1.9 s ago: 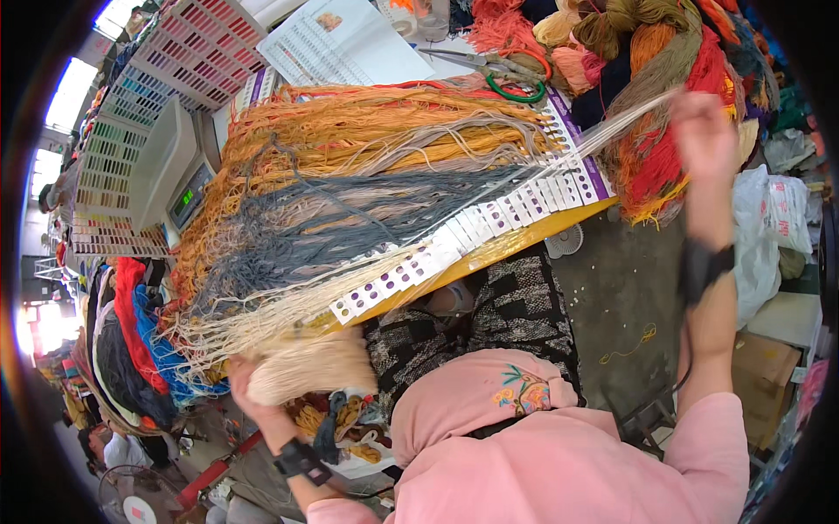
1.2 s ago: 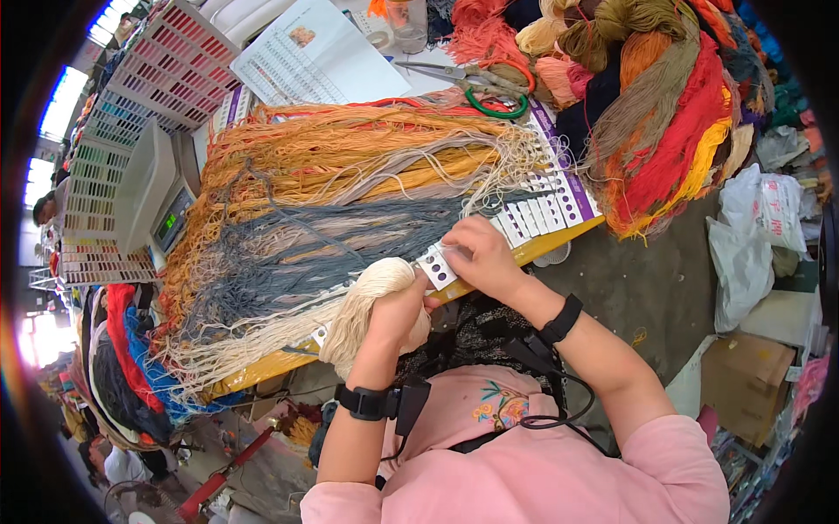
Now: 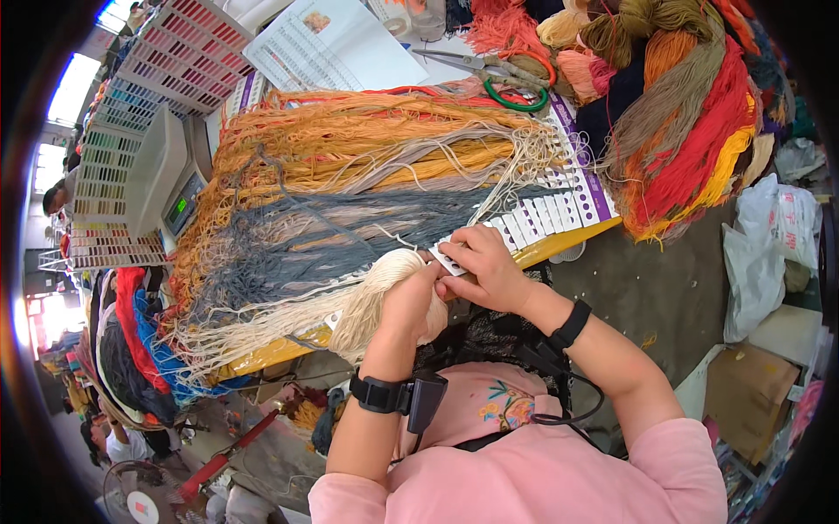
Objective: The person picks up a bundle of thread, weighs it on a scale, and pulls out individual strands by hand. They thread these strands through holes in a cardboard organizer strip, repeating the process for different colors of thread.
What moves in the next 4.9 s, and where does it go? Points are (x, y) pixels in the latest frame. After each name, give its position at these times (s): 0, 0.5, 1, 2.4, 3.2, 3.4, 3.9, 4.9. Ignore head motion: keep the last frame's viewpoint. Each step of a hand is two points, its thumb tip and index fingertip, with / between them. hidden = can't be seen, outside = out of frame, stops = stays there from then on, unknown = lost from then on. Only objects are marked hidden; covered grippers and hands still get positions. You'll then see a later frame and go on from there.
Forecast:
cream thread bundle: (383, 286) (383, 314) (265, 361) (378, 351) (389, 275) (398, 270) (397, 263) (369, 266)
cream thread strands: (518, 170) (514, 176) (319, 284) (302, 319) hidden hidden hidden hidden
cream thread strands: hidden hidden hidden (408, 320) (600, 151) (562, 172) (535, 172) (508, 197)
left hand: (435, 257)/(443, 259) (391, 268)/(397, 254) (196, 323)/(197, 328) (385, 322)/(419, 304) (422, 261)/(428, 256) (452, 256)/(456, 262) (448, 243)/(457, 253) (424, 248)/(429, 254)
right hand: (451, 271)/(448, 252) (454, 267)/(451, 255) (439, 276)/(438, 248) (427, 334)/(428, 341) (485, 219)/(488, 220) (480, 238)/(482, 233) (462, 253)/(460, 240) (469, 251)/(464, 228)

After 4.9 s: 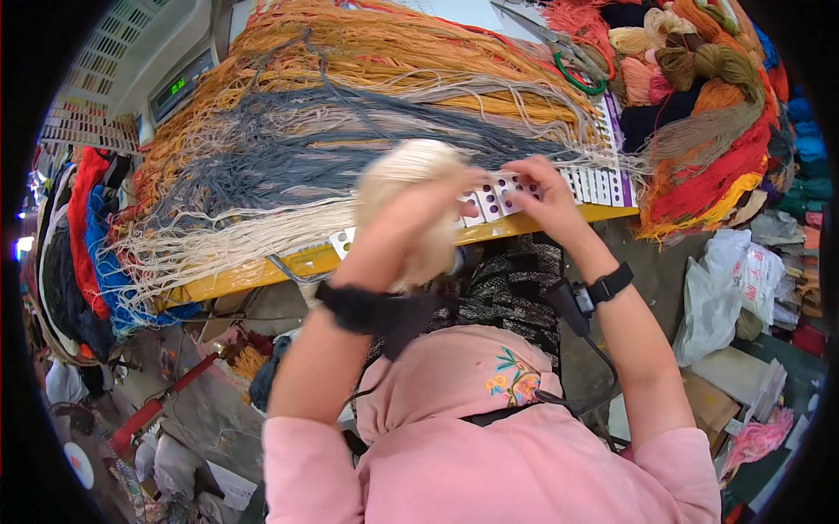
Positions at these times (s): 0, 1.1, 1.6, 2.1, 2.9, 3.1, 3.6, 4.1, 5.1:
cream thread bundle: (406, 183) (409, 279) (440, 273) (426, 262) (440, 190) (439, 193) (435, 197) (324, 238) (452, 264)
cream thread strands: hidden hidden (507, 253) (513, 243) (630, 150) (600, 148) (599, 150) (411, 170) (386, 185)
left hand: (480, 177)/(476, 187) (392, 231)/(469, 225) (454, 230)/(504, 230) (469, 236)/(486, 230) (500, 197)/(496, 198) (493, 200)/(491, 204) (472, 174)/(477, 173) (291, 144)/(294, 152) (465, 213)/(509, 220)
right hand: (510, 197)/(509, 174) (467, 268)/(454, 275) (497, 261)/(483, 269) (512, 264)/(507, 267) (527, 184)/(530, 184) (526, 190)/(530, 185) (517, 203)/(518, 186) (507, 207)/(515, 176) (500, 256)/(490, 262)

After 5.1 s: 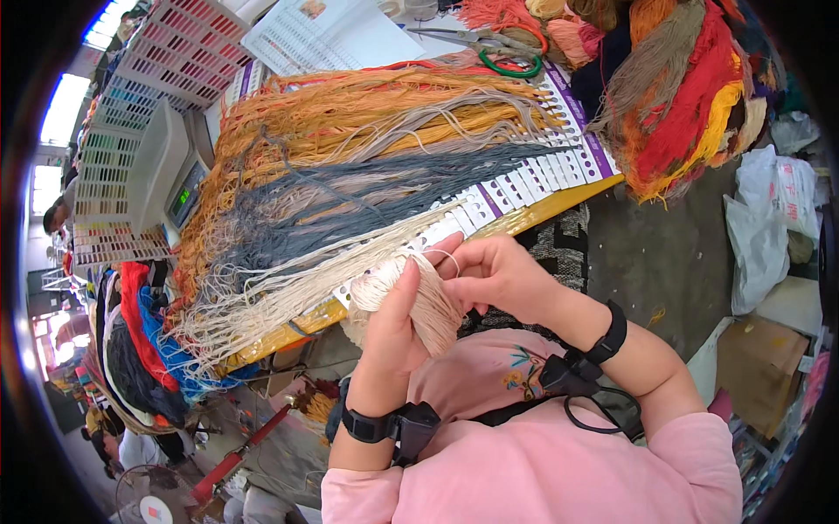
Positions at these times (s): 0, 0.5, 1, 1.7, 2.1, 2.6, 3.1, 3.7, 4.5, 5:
cream thread bundle: (406, 299) (403, 286) (399, 281) (402, 281) (403, 282) (374, 316) (381, 284) (427, 218) (432, 220) (435, 220)
cream thread strands: (447, 259) (458, 257) (451, 251) (458, 254) (459, 255) (471, 254) (639, 132) (596, 157) stops
left hand: (399, 256)/(458, 243) (436, 262)/(458, 247) (421, 252)/(442, 249) (443, 264)/(450, 259) (445, 265)/(455, 259) (324, 278)/(324, 282) (364, 234)/(384, 219) (475, 202)/(482, 209) (476, 196)/(483, 202) (476, 204)/(480, 192)
right hand: (451, 280)/(445, 287) (476, 261)/(466, 269) (469, 266)/(466, 269) (475, 273)/(466, 279) (474, 274)/(463, 278) (535, 224)/(528, 228) (556, 136)/(551, 134) (495, 205)/(495, 190) (494, 206)/(494, 195) (499, 196)/(495, 191)

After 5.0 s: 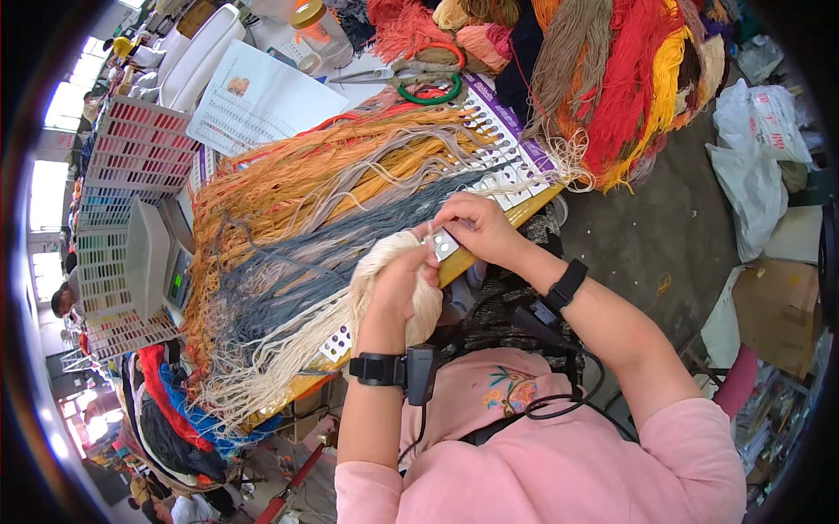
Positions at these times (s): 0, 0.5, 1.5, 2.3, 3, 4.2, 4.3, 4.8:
cream thread bundle: (391, 269) (269, 402) (361, 359) (359, 357) (305, 393) (393, 269) (392, 278) (282, 380)
cream thread strands: (531, 173) (316, 298) (297, 328) hidden hidden hidden hidden hidden
cream thread strands: hidden hidden hidden (392, 329) (563, 142) (513, 167) (507, 167) (317, 289)
left hand: (425, 246)/(430, 230) (215, 371)/(219, 359) (377, 331)/(405, 308) (391, 335)/(408, 313) (256, 382)/(255, 374) (427, 237)/(436, 239) (401, 241)/(406, 228) (208, 351)/(213, 347)
right hand: (446, 232)/(440, 228) (440, 251)/(435, 226) (424, 327)/(416, 333) (422, 324)/(416, 331) (695, 85)/(684, 89) (460, 232)/(456, 222) (460, 227)/(454, 220) (450, 244)/(442, 219)

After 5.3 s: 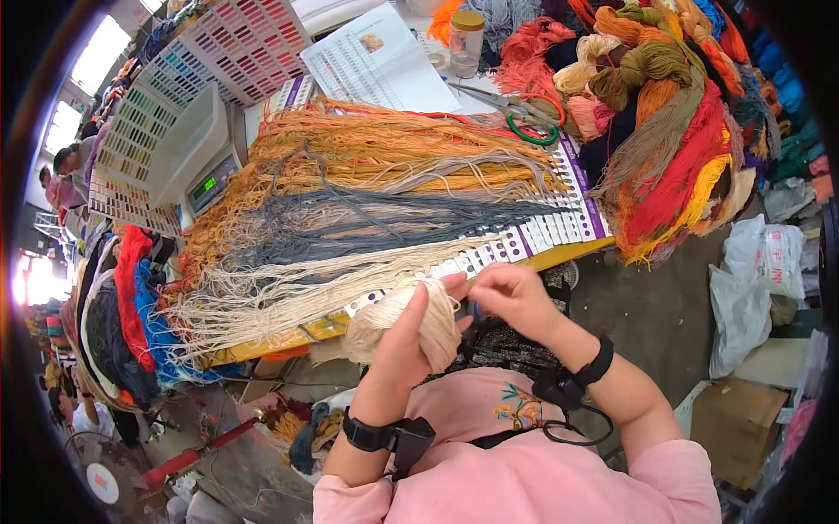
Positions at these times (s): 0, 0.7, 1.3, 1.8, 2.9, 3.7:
cream thread bundle: (404, 318) (384, 324) (387, 322) (395, 317) (463, 247) (473, 247)
cream thread strands: hidden (442, 308) (443, 300) (447, 293) (582, 212) (584, 214)
left hand: (414, 282)/(455, 275) (424, 303)/(450, 291) (429, 300)/(453, 293) (432, 298)/(448, 289) (509, 248)/(511, 259) (504, 230)/(507, 225)
right hand: (475, 294)/(474, 297) (463, 309)/(451, 317) (455, 313)/(450, 321) (472, 303)/(464, 301) (527, 247)/(528, 242) (536, 235)/(533, 231)

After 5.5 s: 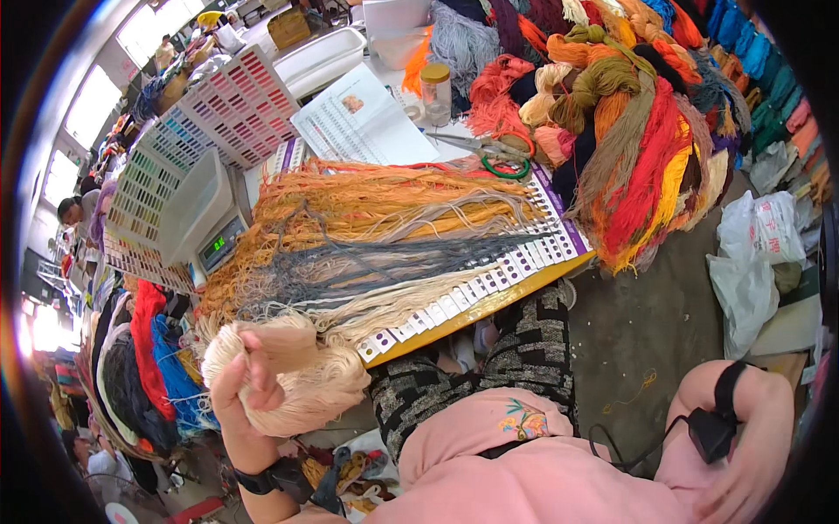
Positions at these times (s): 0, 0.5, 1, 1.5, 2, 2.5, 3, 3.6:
cream thread bundle: (269, 367) (196, 405) (298, 379) (418, 337) (439, 331) (439, 327) (375, 365) (432, 274)
cream thread strands: hidden hidden hidden hidden (483, 311) (481, 307) (529, 289) (601, 229)
left hand: (234, 359)/(247, 345) (124, 400)/(131, 377) unknown

